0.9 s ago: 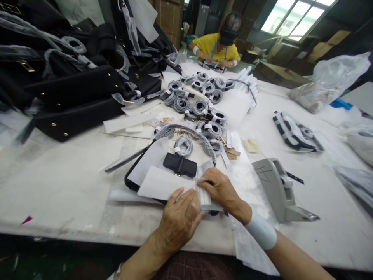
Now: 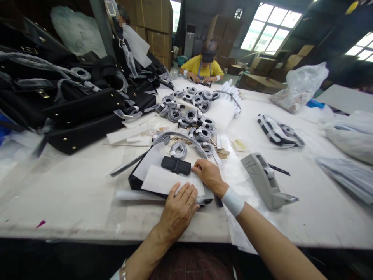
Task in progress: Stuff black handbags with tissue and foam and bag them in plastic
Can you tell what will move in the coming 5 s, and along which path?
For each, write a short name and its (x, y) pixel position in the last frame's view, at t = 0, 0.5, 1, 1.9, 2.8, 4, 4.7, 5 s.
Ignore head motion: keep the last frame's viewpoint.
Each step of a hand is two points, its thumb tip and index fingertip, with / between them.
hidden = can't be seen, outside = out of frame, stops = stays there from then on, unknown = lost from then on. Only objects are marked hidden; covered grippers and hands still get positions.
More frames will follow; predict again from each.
black handbag with white foam padding: (172, 176) (172, 175) (169, 175) (173, 176) (171, 177) (171, 181) (188, 185) (189, 186)
white tissue strip: (203, 189) (200, 187) (197, 181) (200, 186) (198, 184) (194, 177) (219, 184) (219, 186)
left hand: (197, 202)/(199, 191) (197, 202)/(199, 191) (196, 202)/(198, 190) (200, 205)/(199, 191) (200, 204)/(197, 189) (190, 210)/(197, 193) (173, 205)/(166, 183) (163, 207)/(168, 193)
right hand: (194, 168)/(195, 168) (284, 172)/(281, 173) (280, 180)/(278, 189) (285, 215)/(287, 223) (189, 176)/(192, 172) (180, 209)/(177, 185) (198, 202)/(188, 180) (194, 203)/(185, 182)

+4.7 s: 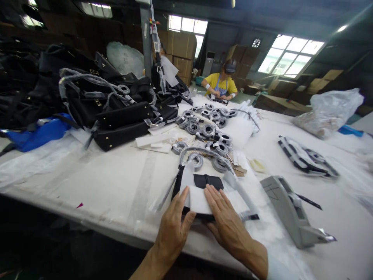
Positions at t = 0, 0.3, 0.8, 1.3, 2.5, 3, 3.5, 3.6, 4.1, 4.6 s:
left hand: (192, 211)/(187, 188) (183, 211)/(189, 197) (193, 212)/(184, 216) (192, 179)/(189, 177) (186, 207)/(192, 199) (190, 212)/(194, 208) (188, 211)/(197, 204) (188, 209)/(197, 203) (189, 217)/(196, 207) (189, 205)/(197, 197)
right hand: (214, 216)/(207, 190) (210, 217)/(203, 192) (198, 219)/(196, 194) (195, 218)/(195, 192) (197, 216)/(195, 197) (200, 222)/(194, 202) (199, 209)/(192, 197) (199, 209)/(192, 197) (206, 210)/(196, 199) (194, 208)/(195, 189)

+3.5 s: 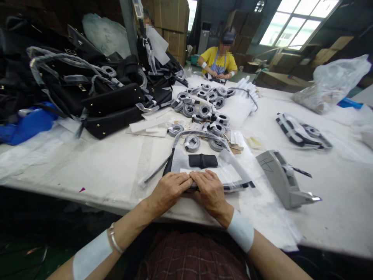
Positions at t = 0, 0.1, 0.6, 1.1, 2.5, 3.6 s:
black handbag with white foam padding: (204, 172) (204, 171) (204, 172) (205, 169) (196, 163) (197, 155)
white tissue strip: (230, 175) (230, 175) (232, 176) (232, 175) (217, 162) (214, 150)
white tissue strip: hidden hidden hidden hidden (254, 215) (199, 221)
left hand: (186, 187)/(194, 180) (186, 186)/(194, 180) (187, 192)/(193, 183) (187, 182)/(194, 174) (175, 173)/(180, 161) (174, 170)/(173, 160)
right hand: (196, 185)/(190, 175) (197, 185)/(189, 175) (203, 186)/(193, 177) (192, 185)/(192, 168) (252, 197)/(257, 201) (202, 228)/(204, 226)

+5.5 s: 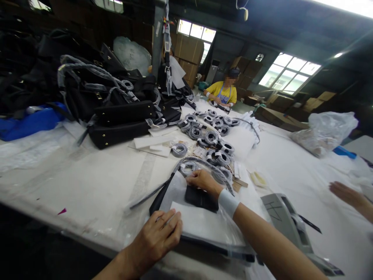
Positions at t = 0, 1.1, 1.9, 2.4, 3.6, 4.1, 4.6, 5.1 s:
black handbag with white foam padding: (198, 216) (194, 206) (195, 205) (193, 203) (202, 207) (204, 205) (206, 195) (212, 180)
white tissue strip: (234, 239) hidden hidden hidden (233, 216) (237, 215) (237, 199) (238, 182)
white tissue strip: hidden (183, 184) (186, 175) (180, 189) (179, 203) (178, 213) (179, 185) (182, 172)
left hand: (174, 233)/(182, 225) (181, 222)/(189, 213) (182, 221)/(188, 212) (182, 221)/(189, 212) (177, 218)/(183, 205) (175, 218)/(186, 209) (175, 201)/(183, 186) (184, 189)/(187, 177)

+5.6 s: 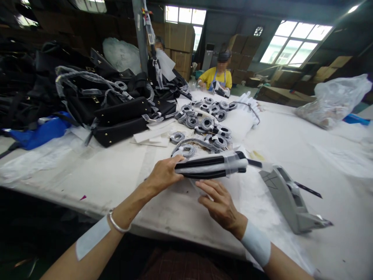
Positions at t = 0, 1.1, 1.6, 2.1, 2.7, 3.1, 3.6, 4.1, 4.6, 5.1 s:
black handbag with white foam padding: (208, 165) (207, 171) (205, 175) (207, 174) (207, 175) (206, 176) (205, 181) stops
white tissue strip: (231, 163) (234, 170) (233, 177) (234, 176) (235, 176) (235, 181) (233, 187) (235, 186) (234, 187) (232, 184)
white tissue strip: (181, 159) (182, 174) (184, 182) (186, 178) (186, 180) (186, 192) (186, 196) (186, 202) (185, 208) (187, 184)
left hand: (180, 174)/(186, 162) (181, 180)/(187, 167) (180, 183)/(189, 175) (182, 182)/(190, 173) (181, 182)/(190, 174) (183, 188)/(191, 182) (177, 201)/(189, 185) (187, 196)/(190, 188) (186, 195)/(190, 194) (188, 196)/(187, 194)
right hand: (204, 197)/(198, 202) (169, 220)/(172, 223) (186, 220)/(182, 223) (200, 209)/(197, 202) (171, 239)/(168, 222) (184, 226)/(180, 230) (193, 213)/(189, 216) (193, 229)/(186, 236) (190, 230)/(186, 236) (188, 179)/(189, 183)

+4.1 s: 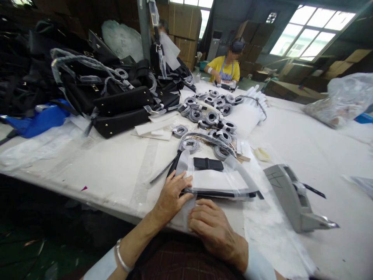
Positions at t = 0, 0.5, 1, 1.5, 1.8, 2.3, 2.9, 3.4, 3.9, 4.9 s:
white tissue strip: (188, 198) (187, 204) (189, 180) (189, 176) (187, 175) (187, 175) (191, 170) (189, 172) stops
left hand: (189, 192)/(193, 184) (188, 190)/(193, 190) (190, 192)/(189, 190) (191, 185)/(193, 185) (193, 196)/(197, 186) (188, 196)/(196, 185) (184, 199)/(200, 184) (189, 195)/(198, 184) stops
right hand: (195, 225)/(188, 232) (193, 227)/(188, 232) (190, 175)/(191, 178) (191, 175)/(192, 179) (192, 173)/(192, 175) (318, 185)/(316, 186) (317, 202)/(311, 207) (340, 231)/(338, 238) unknown

